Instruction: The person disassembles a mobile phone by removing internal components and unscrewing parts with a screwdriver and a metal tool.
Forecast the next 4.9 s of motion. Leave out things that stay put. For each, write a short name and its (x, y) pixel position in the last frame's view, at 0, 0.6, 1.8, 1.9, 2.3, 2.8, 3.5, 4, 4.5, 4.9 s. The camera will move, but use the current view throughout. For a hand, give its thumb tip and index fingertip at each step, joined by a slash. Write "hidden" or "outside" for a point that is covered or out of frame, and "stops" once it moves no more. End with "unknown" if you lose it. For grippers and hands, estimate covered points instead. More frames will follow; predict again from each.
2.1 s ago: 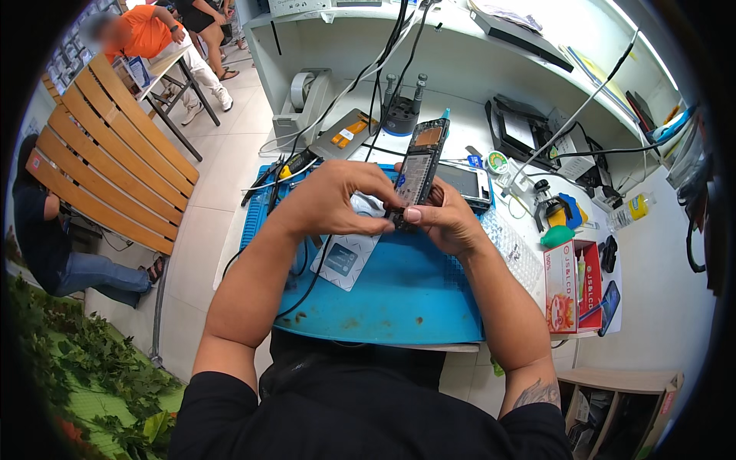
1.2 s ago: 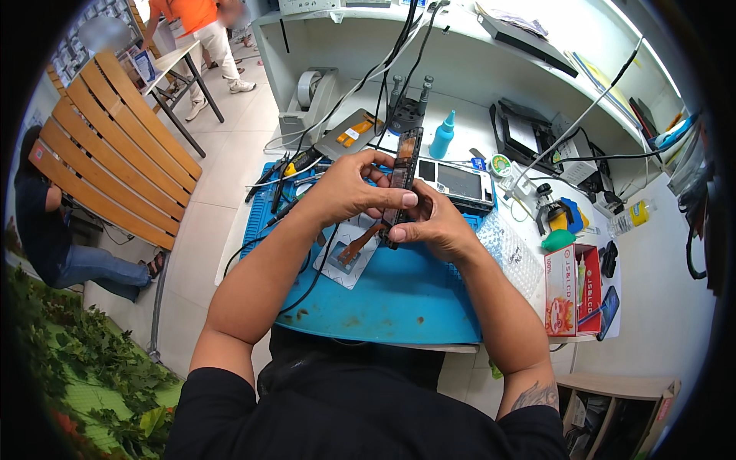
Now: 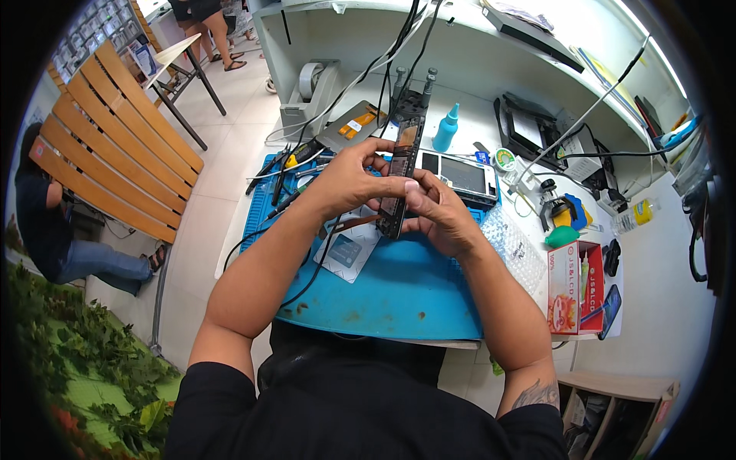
black and silver phone frame: (400, 176) (393, 172) (374, 154) (381, 165) (391, 193) (396, 244) stops
phone display panel with orange flex cable: (408, 176) (418, 168) (470, 156) (481, 153) (495, 150) (486, 147) (450, 160) (427, 150) (412, 142) (448, 165)
left hand: (414, 185)/(398, 153) (406, 177)/(392, 148) (359, 127)/(392, 136) (366, 137)/(390, 147) (387, 165)/(395, 171) (407, 221)/(407, 216) (415, 168)/(422, 164) (409, 167)/(411, 165) (398, 146)/(400, 147) (427, 173)/(431, 161)
right hand: (405, 194)/(396, 172) (406, 198)/(392, 176) (456, 162)/(449, 140) (467, 154)/(462, 134) (485, 143)/(474, 132) (519, 137)/(475, 120) (456, 189)/(432, 156) (426, 191)/(420, 174) (413, 202)/(404, 202) (402, 212)/(398, 209)

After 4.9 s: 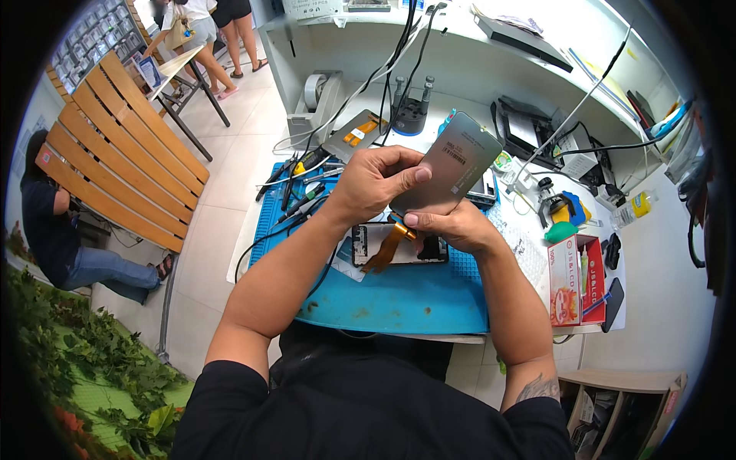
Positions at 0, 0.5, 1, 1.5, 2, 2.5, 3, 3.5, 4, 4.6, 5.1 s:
phone display panel with orange flex cable: (447, 167) (470, 153) (471, 154) (470, 154) (465, 156) (469, 155) (483, 154) (458, 165) (446, 162) stops
left hand: (428, 175)/(431, 164) (406, 194)/(429, 161) (408, 190)/(429, 159) (408, 189)/(429, 162) (406, 192)/(422, 164) (408, 200)/(422, 175) (345, 182)/(357, 159) (413, 178)/(420, 173) (396, 167)/(406, 158) (398, 171)/(403, 161) (396, 163)/(401, 161)
right hand: (406, 213)/(402, 210) (423, 191)/(418, 178) (425, 193)/(417, 180) (424, 193)/(417, 178) (421, 194)/(416, 186) (419, 185)/(420, 184) (448, 152)/(433, 171) (428, 180)/(420, 173) (446, 162)/(427, 159) stops

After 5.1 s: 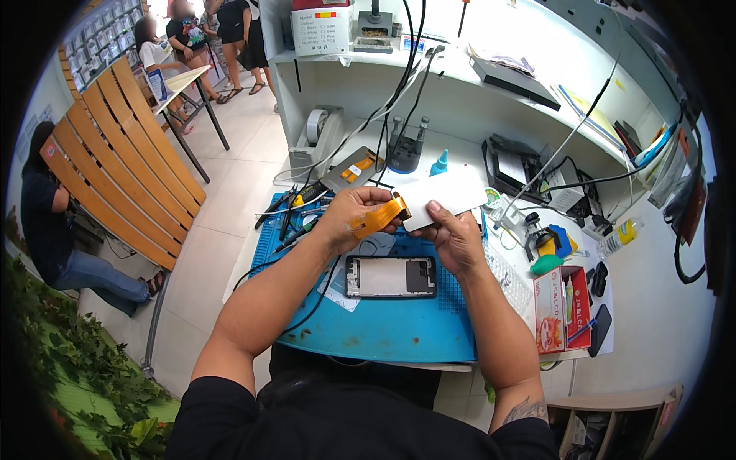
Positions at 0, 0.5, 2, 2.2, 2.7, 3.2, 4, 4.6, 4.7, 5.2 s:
phone display panel with orange flex cable: (439, 198) (443, 196) (441, 196) (444, 193) (445, 193) (431, 200) (412, 193) (392, 219) (391, 221) (390, 210)
left hand: (390, 200)/(395, 198) (389, 202)/(394, 198) (389, 202)/(391, 200) (395, 204)/(394, 199) (403, 209)/(398, 204) (400, 211)/(400, 208) (402, 226)/(401, 208) (398, 214)/(397, 200) (396, 209)/(394, 197) (387, 189)/(382, 182)
right hand: (433, 201)/(419, 197) (432, 201)/(422, 194) (432, 201)/(420, 196) (425, 215)/(419, 200) (413, 217)/(416, 202) (415, 222)/(408, 207) (401, 235)/(401, 212) (396, 250)/(387, 233) (396, 252)/(386, 235) (393, 239)/(386, 221)

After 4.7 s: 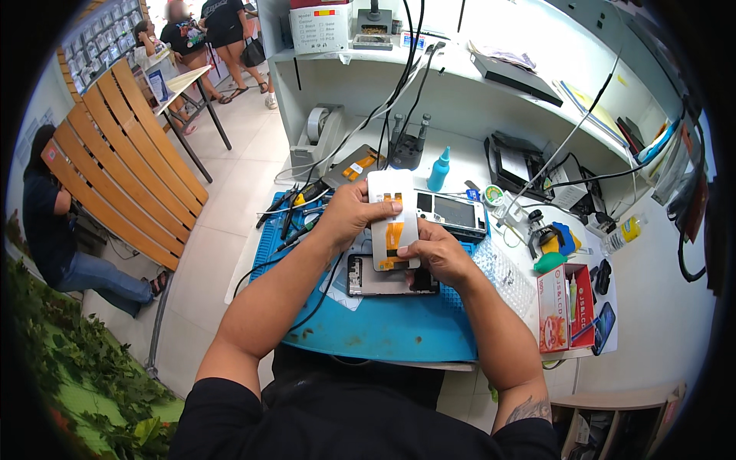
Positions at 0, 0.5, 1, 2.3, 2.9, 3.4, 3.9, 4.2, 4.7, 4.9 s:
black and silver phone frame: (392, 278) (392, 278) (392, 278) (392, 274) (395, 286) (396, 289) (399, 292) (398, 289) (400, 282) (399, 281)
phone display panel with orange flex cable: (393, 220) (392, 209) (409, 179) (435, 210) stops
white printed card: (339, 284) (339, 284) (339, 284) (352, 263) (342, 220) (320, 175) (332, 156) (354, 183) stops
white desk drawer: (379, 362) (379, 362) (379, 362) (379, 362) (379, 362) (379, 362) (379, 362) (379, 362) (358, 359) (350, 359)
left hand: (398, 207)/(396, 195) (389, 187)/(383, 180) (423, 219)/(405, 169) (352, 247)/(378, 220) (323, 183)/(331, 178) (282, 162)/(285, 154) (300, 170)/(296, 168) (332, 192)/(331, 182) (360, 388)/(357, 363) (370, 393)/(360, 367)
right hand: (398, 250)/(388, 234) (395, 238)/(388, 220) (400, 232)/(416, 218) (432, 299)/(431, 246) (433, 311)/(440, 249) (434, 318)/(444, 257) (435, 319)/(443, 270) (436, 317)/(443, 271) (436, 311)/(447, 267) (438, 308)/(448, 262)

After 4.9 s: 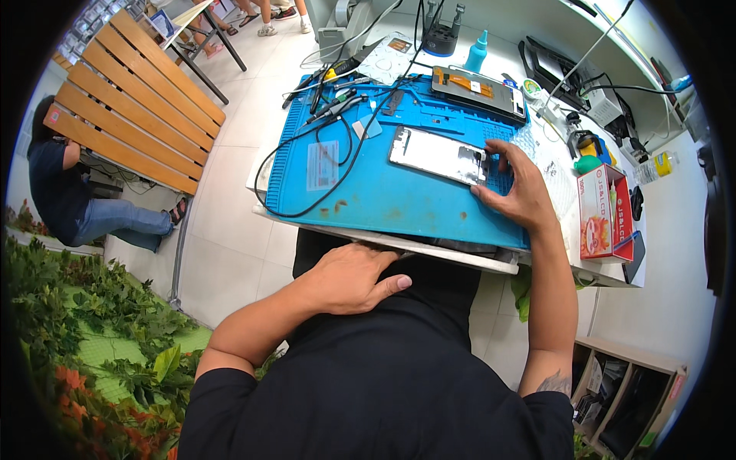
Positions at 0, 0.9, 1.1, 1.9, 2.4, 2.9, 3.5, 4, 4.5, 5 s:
black and silver phone frame: (438, 156) (440, 154) (440, 156) (440, 156) (440, 156) (437, 160) (436, 183) (434, 184) (435, 189) (432, 193)
white desk drawer: (385, 242) (384, 272) (384, 272) (393, 238) (394, 239) (394, 239) (394, 239) (394, 239) hidden hidden
green-handled electric tool with metal rod: hidden (328, 264) (313, 261) (305, 213) (329, 190) (337, 200) (334, 226) (335, 229) (325, 246) (332, 256)
left hand: (407, 281)/(394, 255) (344, 280)/(328, 252) (324, 297)/(311, 249) (328, 237)/(307, 195) (326, 182)/(348, 151) (343, 193)/(358, 171) (337, 219)/(359, 201) (338, 222)/(359, 203) (331, 225)/(354, 227) (338, 234)/(361, 243)
right hand: (479, 190)/(489, 142) (478, 187)/(491, 137) (479, 206)/(499, 145) (486, 246)/(514, 200) (476, 182)/(502, 133) (466, 199)/(488, 144) (463, 225)/(488, 165) (462, 226)/(488, 165) (453, 240)/(482, 186) (452, 245)/(478, 197)

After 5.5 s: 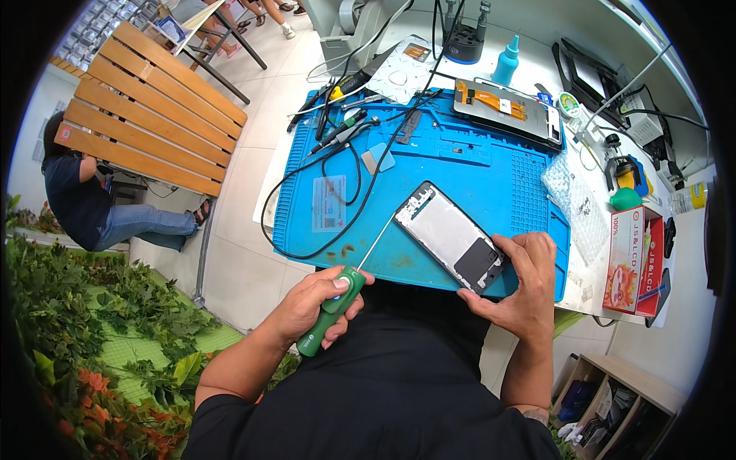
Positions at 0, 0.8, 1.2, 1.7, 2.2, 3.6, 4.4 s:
green-handled electric tool with metal rod: (339, 299) (334, 293) (341, 260) (348, 255) (350, 257) (340, 301) (349, 291)
left hand: (343, 279)/(370, 283) (344, 282)/(361, 273) (337, 260)/(365, 219) (352, 256)/(373, 211) (353, 255)/(374, 214) (347, 284)/(369, 283) (359, 264)/(378, 273)
right hand: (468, 291)/(500, 242) (471, 290)/(499, 241) (484, 276)/(507, 225) unknown

